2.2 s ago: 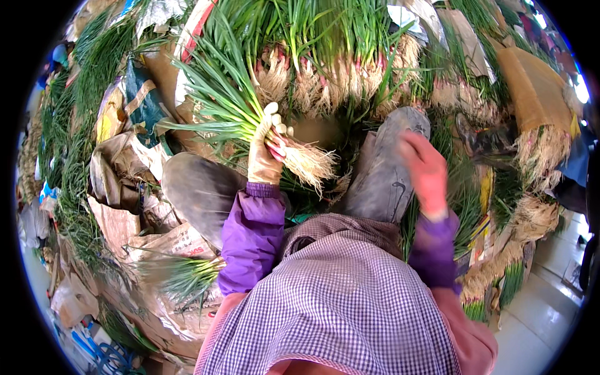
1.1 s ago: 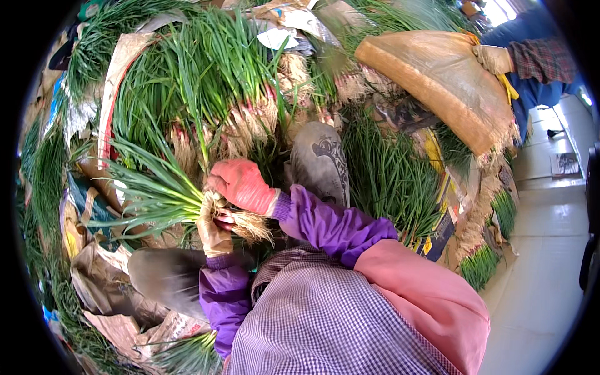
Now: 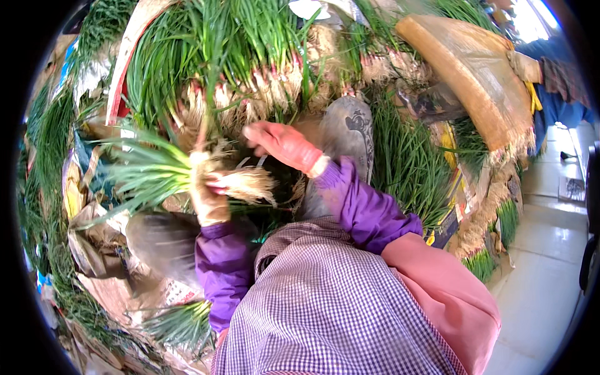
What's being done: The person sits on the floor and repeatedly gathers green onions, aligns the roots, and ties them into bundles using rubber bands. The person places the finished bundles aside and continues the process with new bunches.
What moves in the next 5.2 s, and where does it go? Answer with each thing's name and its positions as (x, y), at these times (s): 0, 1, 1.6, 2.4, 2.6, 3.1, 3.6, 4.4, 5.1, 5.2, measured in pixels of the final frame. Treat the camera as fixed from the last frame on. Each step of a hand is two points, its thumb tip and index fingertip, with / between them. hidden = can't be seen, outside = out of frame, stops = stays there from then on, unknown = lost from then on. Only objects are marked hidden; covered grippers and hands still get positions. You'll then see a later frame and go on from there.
bunch of green onions: (183, 174) (201, 174) (194, 170) (106, 214) (141, 175) (196, 136) (196, 149) (184, 151) (182, 161) (198, 147)
single green onion: hidden hidden hidden hidden (221, 62) (210, 94) (218, 113) (213, 109) (188, 116) (210, 109)
left hand: (197, 158)/(205, 154) (220, 166)/(225, 163) (223, 161)/(227, 160) (117, 224)/(116, 217) (152, 169)/(162, 161) (226, 133)/(227, 135) (209, 145)/(221, 142) (209, 157)/(222, 154) (207, 145)/(222, 143) (221, 146)/(235, 143)
right hand: (256, 139)/(260, 132) (222, 138)/(221, 149) (215, 148)/(223, 142) (278, 130)/(282, 126) (224, 90)/(235, 79) (222, 116)/(228, 115) (226, 106)/(214, 108) (216, 123)/(212, 126) (246, 127)/(241, 126) (226, 127)/(224, 127)

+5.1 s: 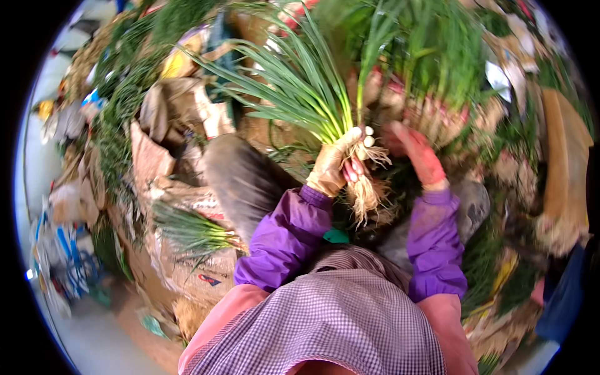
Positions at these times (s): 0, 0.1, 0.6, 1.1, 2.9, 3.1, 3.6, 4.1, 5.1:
bunch of green onions: (326, 120) (348, 120) (326, 101) (314, 111) (327, 114) (339, 115) (330, 122) (361, 122) (359, 124)
single green onion: (362, 89) (382, 99) hidden hidden hidden hidden hidden hidden hidden
thin green onion: hidden hidden hidden hidden (456, 118) (491, 251) hidden hidden hidden
left hand: (360, 127)/(371, 136) (369, 138)/(379, 144) (335, 111)/(343, 102) (329, 123)/(342, 117) (347, 130)/(358, 121) (357, 128)/(367, 118) (359, 146)/(360, 136) (383, 142)/(389, 140) (380, 143)/(384, 144)
right hand: (396, 139)/(389, 132) (385, 126)/(379, 123) (400, 90)/(405, 93) (420, 115)/(416, 113) (462, 124)/(455, 122) (475, 262)/(473, 262) (415, 130)/(423, 130) (401, 150)/(400, 151) (384, 138)/(382, 129)

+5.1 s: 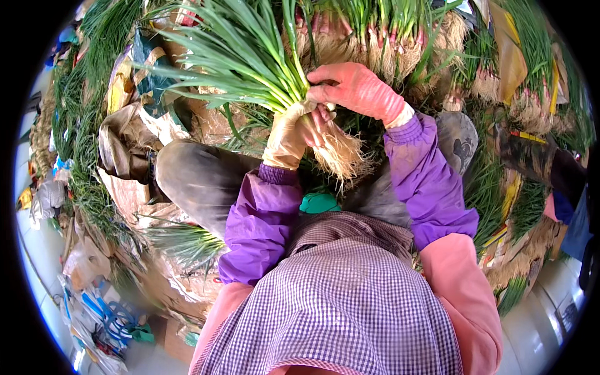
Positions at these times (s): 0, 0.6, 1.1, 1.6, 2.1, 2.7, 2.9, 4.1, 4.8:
bunch of green onions: (279, 89) (259, 98) (252, 54) (257, 55) (270, 56) (272, 59) (270, 57) (276, 67) (288, 69)
left hand: (311, 99)/(318, 98) (288, 105)/(297, 81) (281, 57)/(285, 44) (288, 55)/(295, 49) (302, 63)/(310, 56) (312, 71)/(312, 66) (296, 60)/(305, 59) (312, 78)/(314, 76) (320, 90)/(318, 85)
right hand: (316, 91)/(314, 81) (337, 87)/(322, 84) (358, 212)/(345, 212) (342, 36)/(345, 37) (307, 36)/(305, 54) (324, 40)/(326, 42) (332, 79)/(333, 74) (319, 53)/(315, 59) (317, 46)/(328, 46)

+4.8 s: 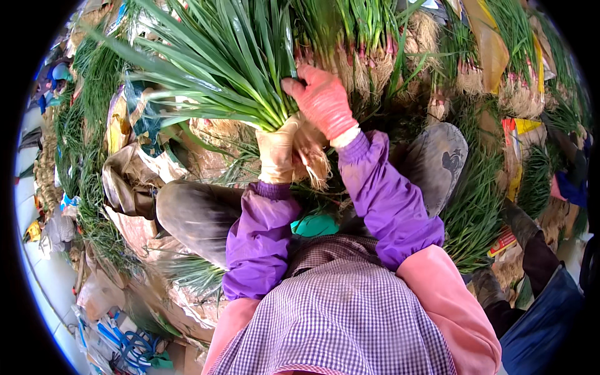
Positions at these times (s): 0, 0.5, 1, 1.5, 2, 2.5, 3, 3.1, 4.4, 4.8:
bunch of green onions: (262, 103) (265, 99) (245, 106) (255, 114) (251, 114) (266, 111) (215, 109) (231, 96) (265, 108) (267, 104)
left hand: (296, 119)/(293, 114) (276, 110)/(288, 104) (270, 117)/(279, 99) (280, 127)/(294, 110) (280, 124)/(291, 117) (296, 135)/(297, 127) (242, 117)/(259, 97) (243, 108)/(263, 93) (290, 116)/(301, 112) (299, 115)/(302, 108)
right hand: (284, 78)/(296, 75) (324, 81)/(322, 83) (353, 39)/(359, 37) (288, 89)/(287, 99) (319, 96)/(315, 96) (303, 102)/(309, 101) (344, 55)/(346, 49) (348, 57)/(356, 53) (311, 78)/(306, 83) (333, 105)/(320, 106)

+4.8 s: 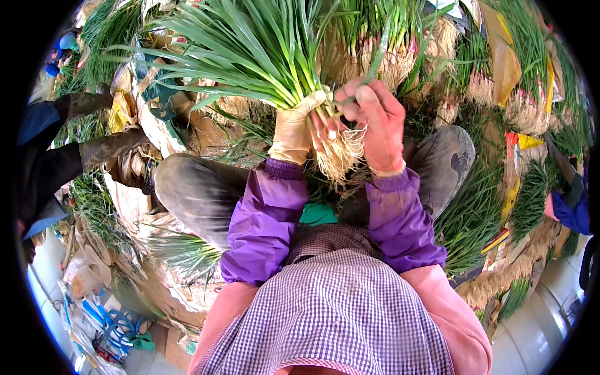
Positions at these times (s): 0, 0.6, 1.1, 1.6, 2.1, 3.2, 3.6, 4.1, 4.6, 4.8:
bunch of green onions: (289, 82) (287, 81) (260, 87) (276, 81) (275, 78) (275, 89) (254, 100) (247, 117) (271, 122) (277, 118)
single green onion: hidden hidden hidden hidden hidden hidden hidden (370, 80) (320, 91) (322, 89)
left hand: (320, 98)/(322, 92) (304, 91)/(313, 83) (269, 103)/(284, 81) (296, 94)/(306, 83) (300, 87)/(312, 78) (300, 96)/(308, 95) (254, 119)/(281, 92) (264, 135)/(275, 116) (298, 138)/(308, 125) (303, 135)/(312, 126)
right hand: (360, 91)/(347, 90) (365, 84)/(358, 78) (357, 56)/(360, 50) (358, 76)/(358, 63) (300, 55)/(307, 65) (424, 68)/(410, 63) (342, 93)/(352, 93) (369, 92)/(362, 89) (355, 80)/(359, 79) (352, 84)/(355, 86)

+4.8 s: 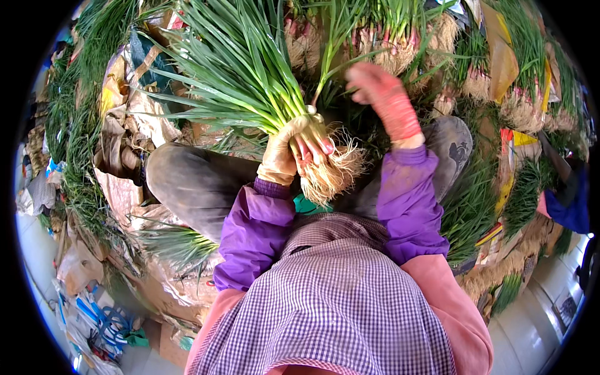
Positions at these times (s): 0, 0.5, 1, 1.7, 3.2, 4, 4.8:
bunch of green onions: (277, 103) (266, 108) (275, 104) (272, 104) (253, 90) (274, 93) (277, 100)
left hand: (303, 121)/(312, 112) (283, 121)/(298, 108) (298, 118)/(313, 108) (294, 122)/(305, 112) (265, 104)/(286, 85) (298, 107)/(316, 93) (289, 116)/(308, 104)
right hand: (353, 72)/(355, 74) (357, 65)/(341, 75) (329, 111)/(331, 114) (347, 83)/(353, 78) (410, 37)/(404, 40) (431, 88)/(423, 84) (316, 118)/(322, 119)

